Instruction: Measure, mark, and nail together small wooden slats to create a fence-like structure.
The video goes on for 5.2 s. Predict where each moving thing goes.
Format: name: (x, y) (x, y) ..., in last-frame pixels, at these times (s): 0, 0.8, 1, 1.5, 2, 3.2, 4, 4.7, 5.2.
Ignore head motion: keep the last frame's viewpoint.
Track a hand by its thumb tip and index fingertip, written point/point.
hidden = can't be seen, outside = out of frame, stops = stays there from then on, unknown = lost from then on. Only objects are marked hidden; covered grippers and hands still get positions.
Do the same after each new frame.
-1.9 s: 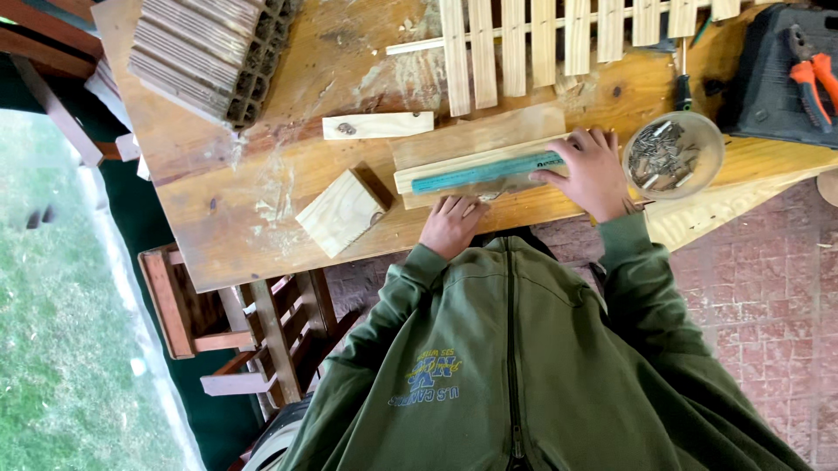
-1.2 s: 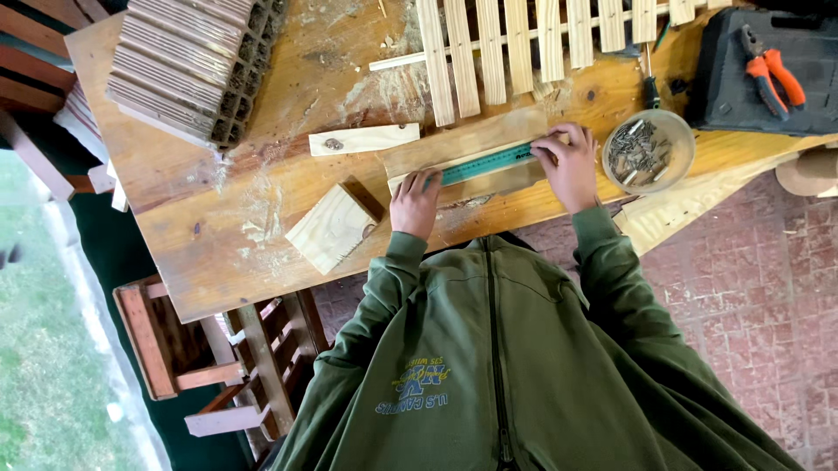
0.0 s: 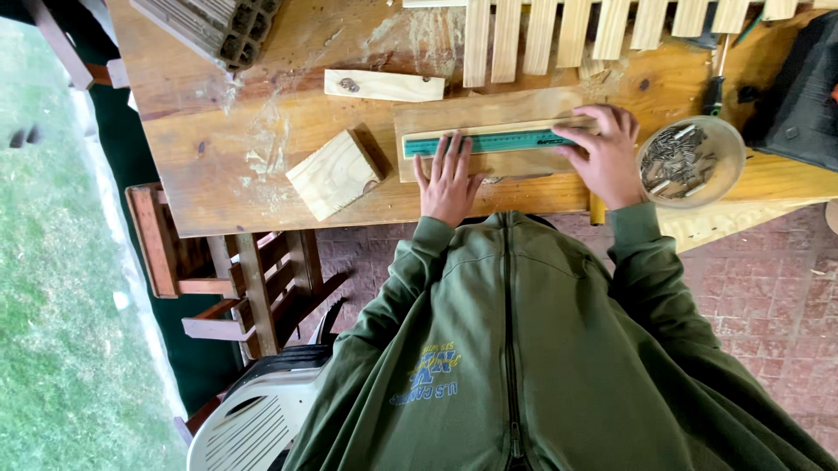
right hand: (556, 149)/(551, 131) (549, 150)/(545, 134) (548, 154)/(544, 135) (550, 151)/(549, 131) (552, 153)/(549, 134) (550, 153)/(552, 133) (550, 155)/(551, 134) (551, 152)/(560, 125) (570, 153)/(575, 133)

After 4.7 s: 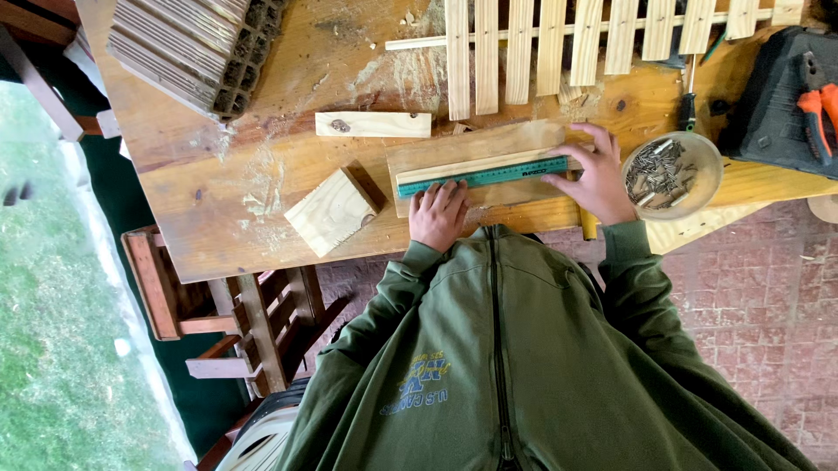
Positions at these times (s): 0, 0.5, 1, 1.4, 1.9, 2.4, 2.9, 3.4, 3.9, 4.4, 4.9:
green pencil: (715, 44) (715, 44) (715, 44) (715, 44) (711, 48) (717, 62) (687, 144) (640, 115) (569, 171) (560, 178) (555, 183)
right hand: (543, 177)/(549, 152) (561, 175)/(564, 157) (561, 173)/(562, 155) (578, 166)/(586, 151) (711, 57)/(708, 63) (694, 82)/(711, 88) (683, 148)/(667, 152) (637, 127)/(634, 132) (571, 182)/(564, 179) (540, 181)/(549, 171) (539, 187)/(541, 171)

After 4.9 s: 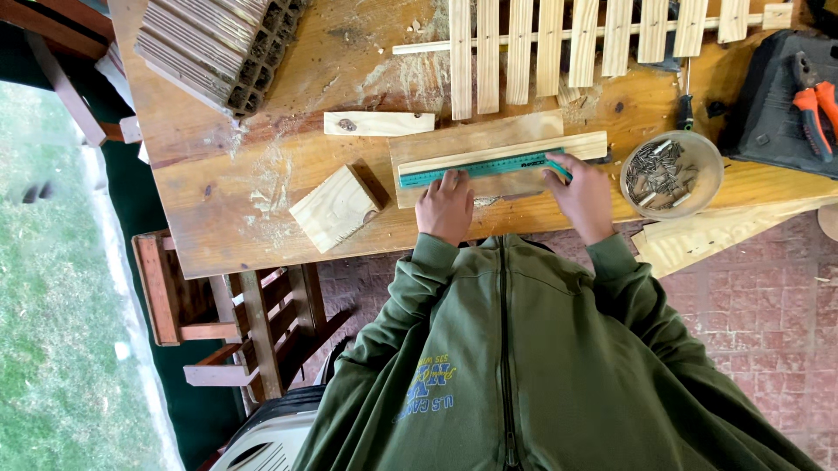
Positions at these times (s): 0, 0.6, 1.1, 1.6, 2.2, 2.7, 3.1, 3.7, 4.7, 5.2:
green pencil: (559, 169) (555, 170) (566, 163) (565, 159) (497, 183) (504, 175) (506, 178) (547, 154) (516, 129) (539, 127)
left hand: (468, 193)/(464, 174) (467, 196)/(463, 177) (463, 198)/(464, 174) (464, 194)/(467, 176) (466, 187)/(466, 180) (468, 179)/(466, 180) stops
right hand: (544, 176)/(546, 160) (542, 174)/(539, 158) (546, 165)/(557, 138) (556, 171)/(562, 169) (489, 198)/(485, 194) (498, 194)/(501, 216) (499, 196)/(504, 217) (526, 165)/(527, 163) (498, 144)/(509, 143) (521, 137)/(521, 142)

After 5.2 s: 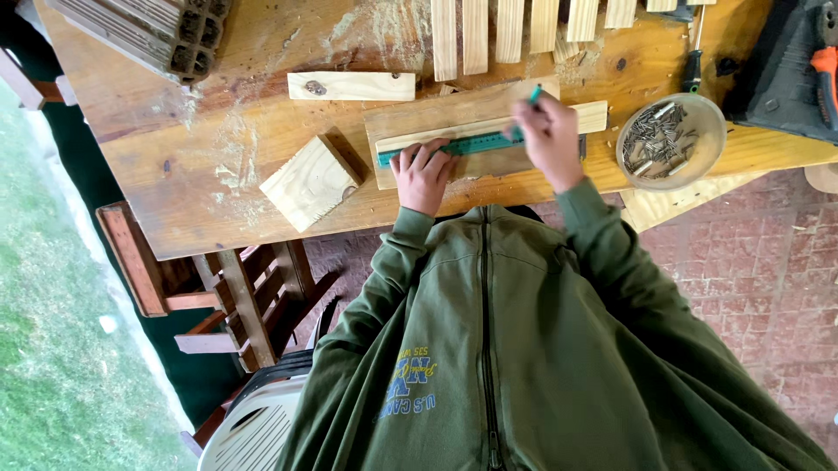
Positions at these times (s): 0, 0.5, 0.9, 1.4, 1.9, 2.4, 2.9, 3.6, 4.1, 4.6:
green plastic ruler: (466, 145) (470, 143) (467, 147) (521, 138) (536, 137) (548, 138) (550, 133) (554, 137) stops
long pale wooden slat: (492, 130) (492, 130) (488, 132) (443, 141) (467, 136) stops
green pencil: (530, 105) (528, 154) (501, 157) (556, 143) (524, 158) (545, 154) (538, 153) (564, 146) (671, 138) (671, 137)
left hand: (453, 155)/(446, 159) (458, 158)/(449, 136) (421, 173)/(404, 136) (391, 170)/(381, 150) (429, 164)/(419, 142) (434, 157)/(436, 156) (453, 168)/(454, 154) (457, 170)/(463, 153) (453, 168)/(460, 153) (449, 169)/(460, 153)
right hand: (509, 112)/(509, 118) (526, 153)/(517, 132) (503, 158)/(488, 139) (553, 142)/(543, 128) (525, 153)/(515, 141) (554, 154)/(536, 137) (535, 143)/(528, 131) (545, 146)/(546, 125) (632, 131)/(634, 131) (634, 128)/(635, 135)

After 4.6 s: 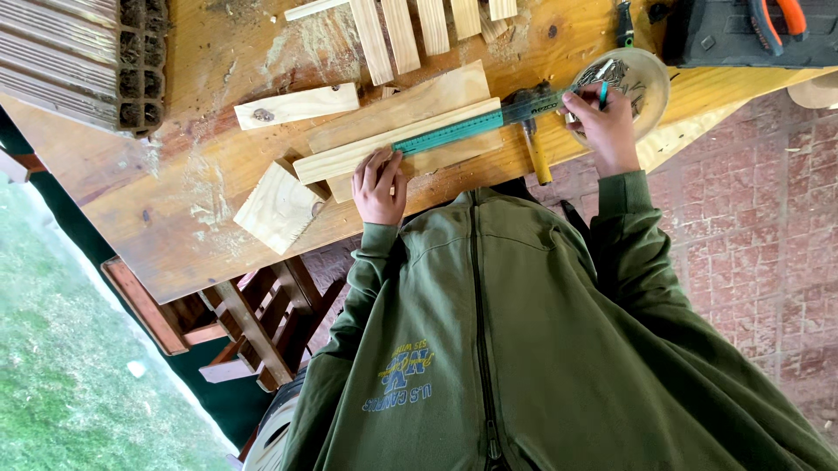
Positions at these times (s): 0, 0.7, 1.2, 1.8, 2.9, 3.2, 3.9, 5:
green pencil: (602, 97) (585, 98) stops
right hand: (565, 94)/(568, 101) (544, 106)/(553, 106) (542, 102)/(559, 103) stops

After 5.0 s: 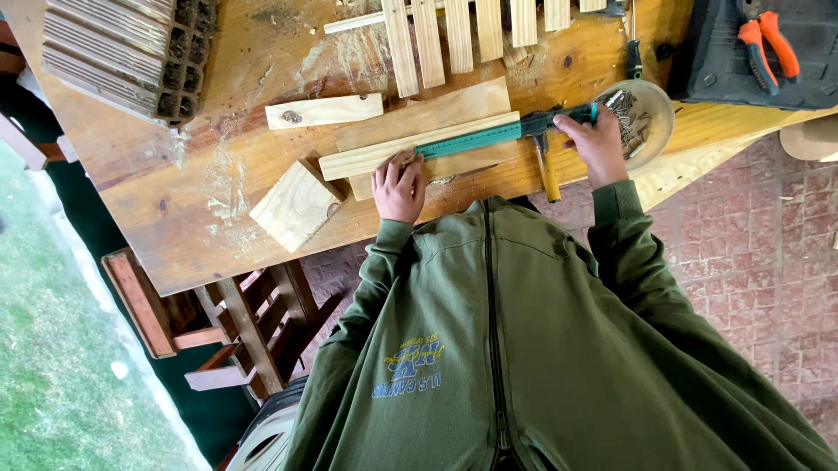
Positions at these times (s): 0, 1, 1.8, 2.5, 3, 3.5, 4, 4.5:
green plastic ruler: (507, 132) (506, 131) (504, 133) (468, 141) (442, 144) (435, 147) stops
long pale wooden slat: (422, 141) (422, 141) (422, 141) (443, 138) (452, 133) stops
green pencil: (593, 114) (593, 114) (590, 117) (553, 122) (520, 122) (512, 122) (504, 117) (505, 119)
left hand: (417, 173)/(423, 159) (416, 174)/(421, 160) (415, 174)/(419, 158) (348, 173)/(342, 164) (428, 180)/(404, 150) stops
right hand: (553, 120)/(568, 116) (551, 120)/(566, 116) (549, 124)/(563, 118) (512, 130)/(546, 127) (487, 134)/(523, 126) (481, 138)/(517, 128) (486, 147)/(487, 124) (484, 145)/(490, 125)

